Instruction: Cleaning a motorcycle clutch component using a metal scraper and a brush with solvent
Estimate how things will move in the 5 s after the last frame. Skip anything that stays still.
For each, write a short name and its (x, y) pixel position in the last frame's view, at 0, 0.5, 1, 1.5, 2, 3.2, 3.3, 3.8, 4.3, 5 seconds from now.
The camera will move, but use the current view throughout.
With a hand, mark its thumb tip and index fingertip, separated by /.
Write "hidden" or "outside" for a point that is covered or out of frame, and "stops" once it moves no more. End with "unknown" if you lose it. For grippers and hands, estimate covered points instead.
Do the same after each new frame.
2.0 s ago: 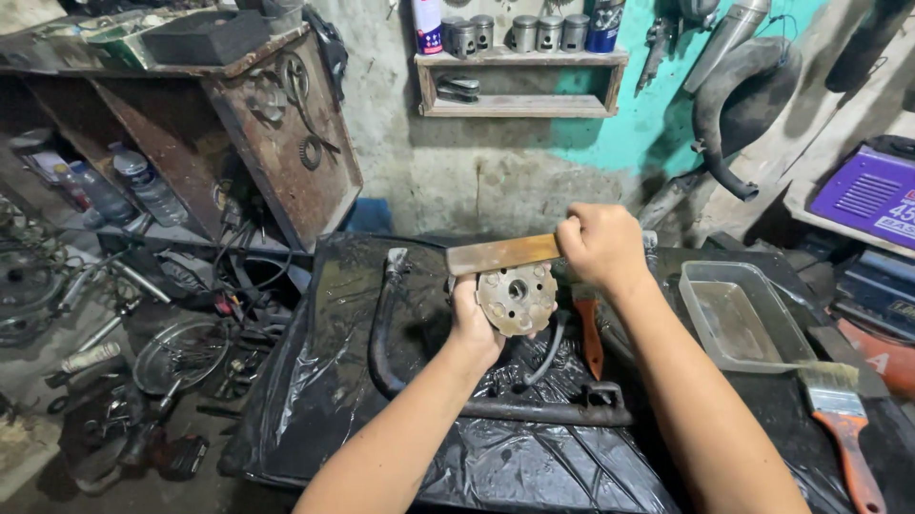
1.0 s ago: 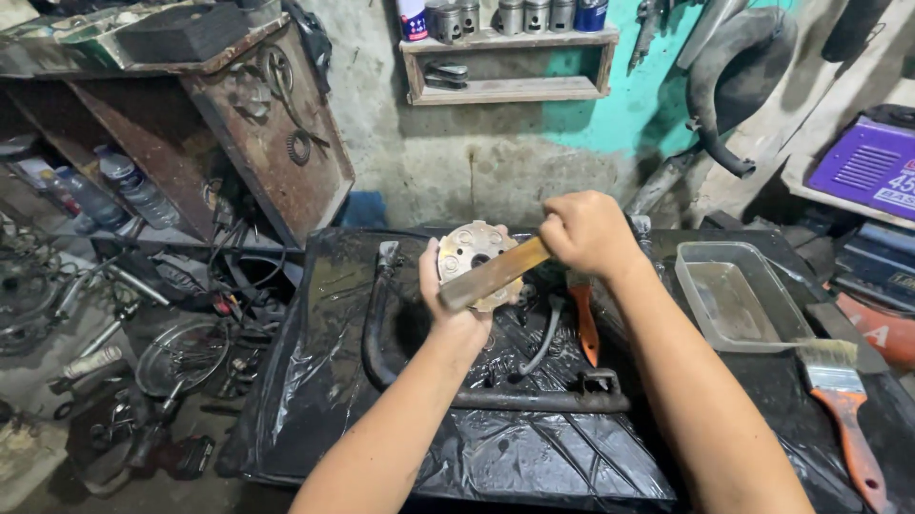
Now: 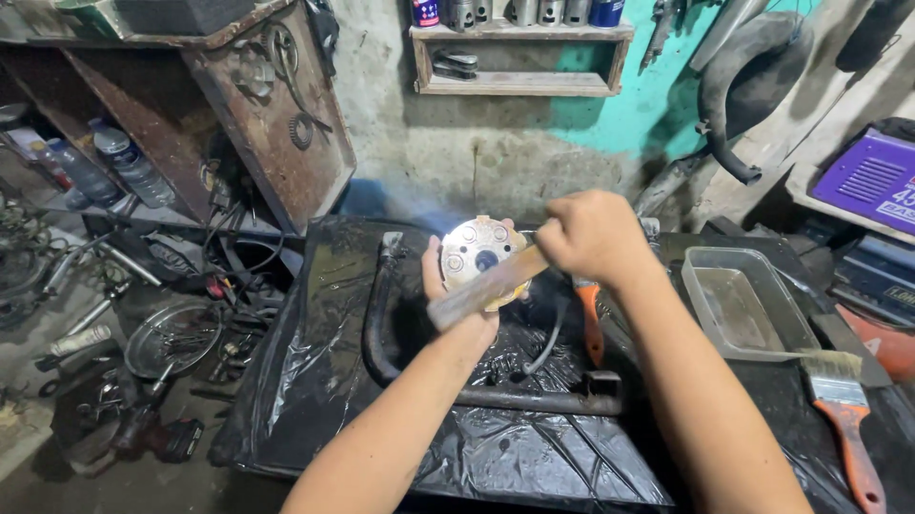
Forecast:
rusty flat metal scraper: (496, 281) (487, 300) (490, 298) (489, 294) (493, 297) (499, 291) (523, 269) (516, 265) (528, 260) (496, 291)
left hand: (435, 235)/(480, 217) (446, 227)/(474, 228) (441, 227)/(493, 227) (445, 231)/(493, 226) (433, 231)/(488, 225) (422, 228)/(480, 221) (426, 219)/(483, 224) (426, 231)/(481, 224) (442, 228)/(478, 223) (460, 224)/(485, 228)
right hand: (549, 229)/(567, 232) (541, 235)/(558, 239) (541, 237)/(556, 240) (542, 238)/(555, 242) (542, 243)/(554, 246) (550, 236)/(563, 237) (575, 226)/(589, 229) (570, 220)/(586, 225) (580, 216)/(597, 223) (548, 237)/(562, 240)

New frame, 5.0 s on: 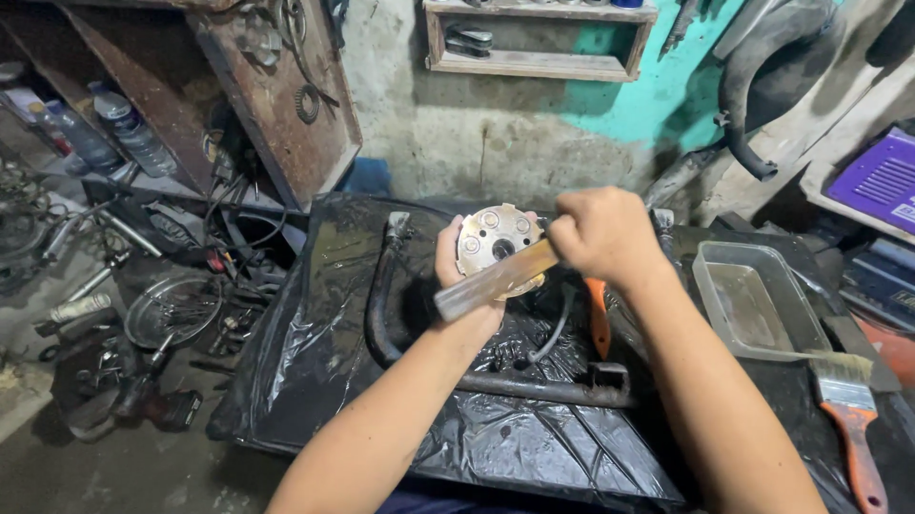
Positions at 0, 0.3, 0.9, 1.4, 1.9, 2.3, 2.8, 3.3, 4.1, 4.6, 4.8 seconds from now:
round metal clutch plate: (502, 251) (499, 254) (508, 254) (515, 261) (504, 252) (507, 254) (507, 255) (507, 254) (493, 246) (476, 241) (488, 244)
rusty flat metal scraper: (503, 277) (500, 280) (493, 281) (477, 250) (472, 263) (482, 254) (483, 257) (491, 248) (512, 229) (500, 254) (494, 264)
left hand: (471, 206)/(496, 211) (474, 203)/(496, 211) (471, 203)/(493, 212) (471, 216)/(494, 202) (449, 223)/(469, 203) (449, 209)/(492, 209) (448, 213)/(494, 214) (445, 213)/(493, 209) (426, 217)/(493, 198) (411, 219)/(471, 201) (427, 218)/(486, 204)
right hand: (560, 223)/(573, 228) (555, 232)/(568, 238) (549, 225)/(568, 231) (547, 209)/(564, 224) (537, 212)/(558, 221) (550, 207)/(571, 222) (550, 210)/(568, 219) (552, 210)/(569, 222) (579, 196)/(596, 209) (563, 204)/(580, 217) (550, 216)/(568, 227)

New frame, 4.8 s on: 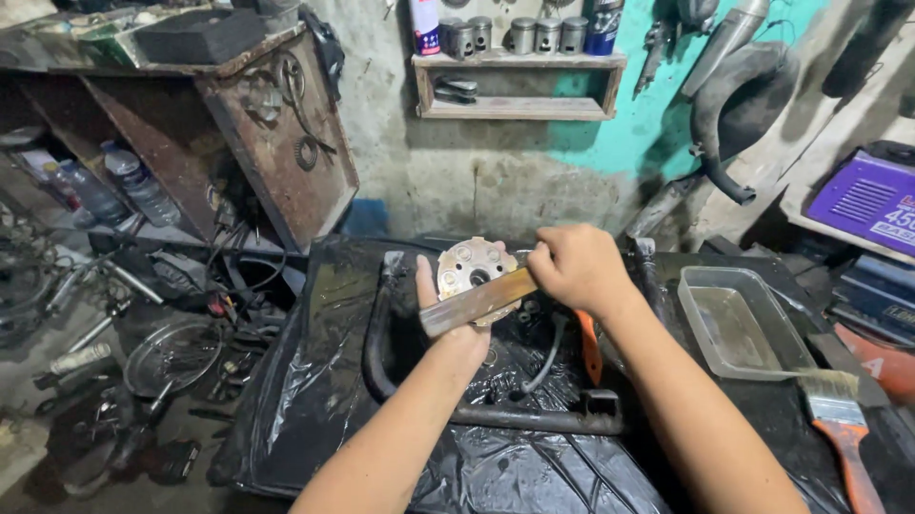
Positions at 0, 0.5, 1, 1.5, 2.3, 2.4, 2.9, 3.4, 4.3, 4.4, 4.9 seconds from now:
round metal clutch plate: (479, 280) (484, 283) (481, 282) (484, 283) (494, 287) (495, 287) (495, 286) (496, 287) (499, 290) (499, 291) (506, 298)
rusty flat metal scraper: (486, 298) (504, 287) (473, 311) (485, 290) (541, 261) (545, 268) (542, 278) stops
small orange-handled brush: (588, 331) (588, 331) (588, 331) (588, 331) (588, 331) (588, 331) (582, 327) (584, 283) (547, 265) (550, 267) (529, 276)
left hand: (419, 258)/(475, 242) (428, 265)/(468, 240) (422, 224)/(480, 240) (422, 250)/(474, 246) (438, 249)/(493, 242) (433, 251)/(492, 243) (438, 254)/(497, 241) (446, 253)/(501, 242) (444, 258)/(509, 253) (444, 260)/(501, 251) (456, 261)/(509, 255)
right hand: (536, 251)/(553, 261) (561, 242)/(581, 256) (541, 256)/(567, 263) (557, 242)/(580, 255) (587, 250)/(622, 258) (584, 256)/(622, 258) (576, 344)/(599, 328) (574, 318)/(598, 305) (584, 290)/(586, 278) (598, 295)/(601, 280) (522, 268)/(547, 276)

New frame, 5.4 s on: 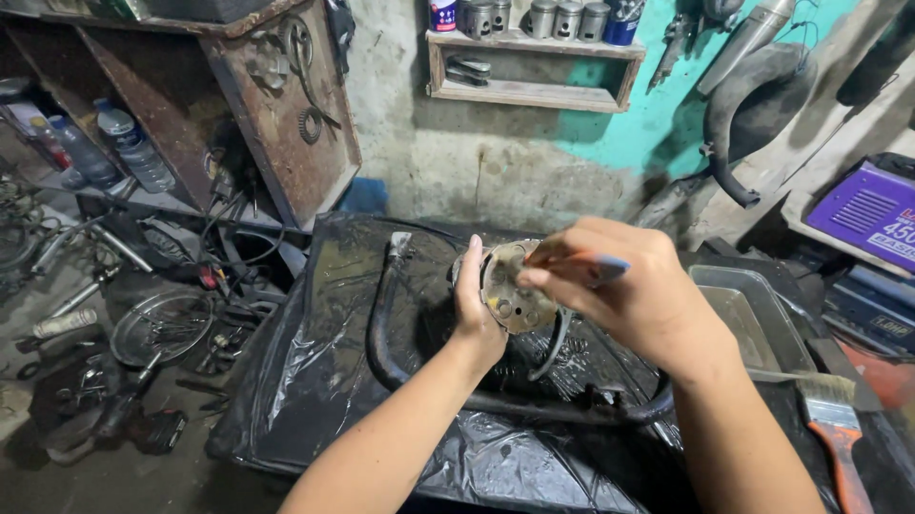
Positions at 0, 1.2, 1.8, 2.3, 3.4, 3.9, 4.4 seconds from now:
round metal clutch plate: (520, 286) (509, 278) (511, 278) (510, 278) (513, 281) (504, 274) (505, 277)
small orange-handled brush: (563, 270) (586, 307) (580, 293) (591, 265) (565, 284) (586, 275) (574, 284)
left hand: (473, 239)/(529, 254) (454, 241)/(517, 237) (458, 243)/(527, 242) (459, 242)/(523, 239) (466, 241)/(522, 258) (451, 240)/(515, 239) (455, 241)/(520, 242)
right hand: (525, 284)/(541, 273) (563, 331)/(548, 328) (574, 299)/(547, 306) (565, 275)/(575, 275) (527, 302)/(529, 293) (552, 292)/(555, 286) (540, 305)/(542, 294)

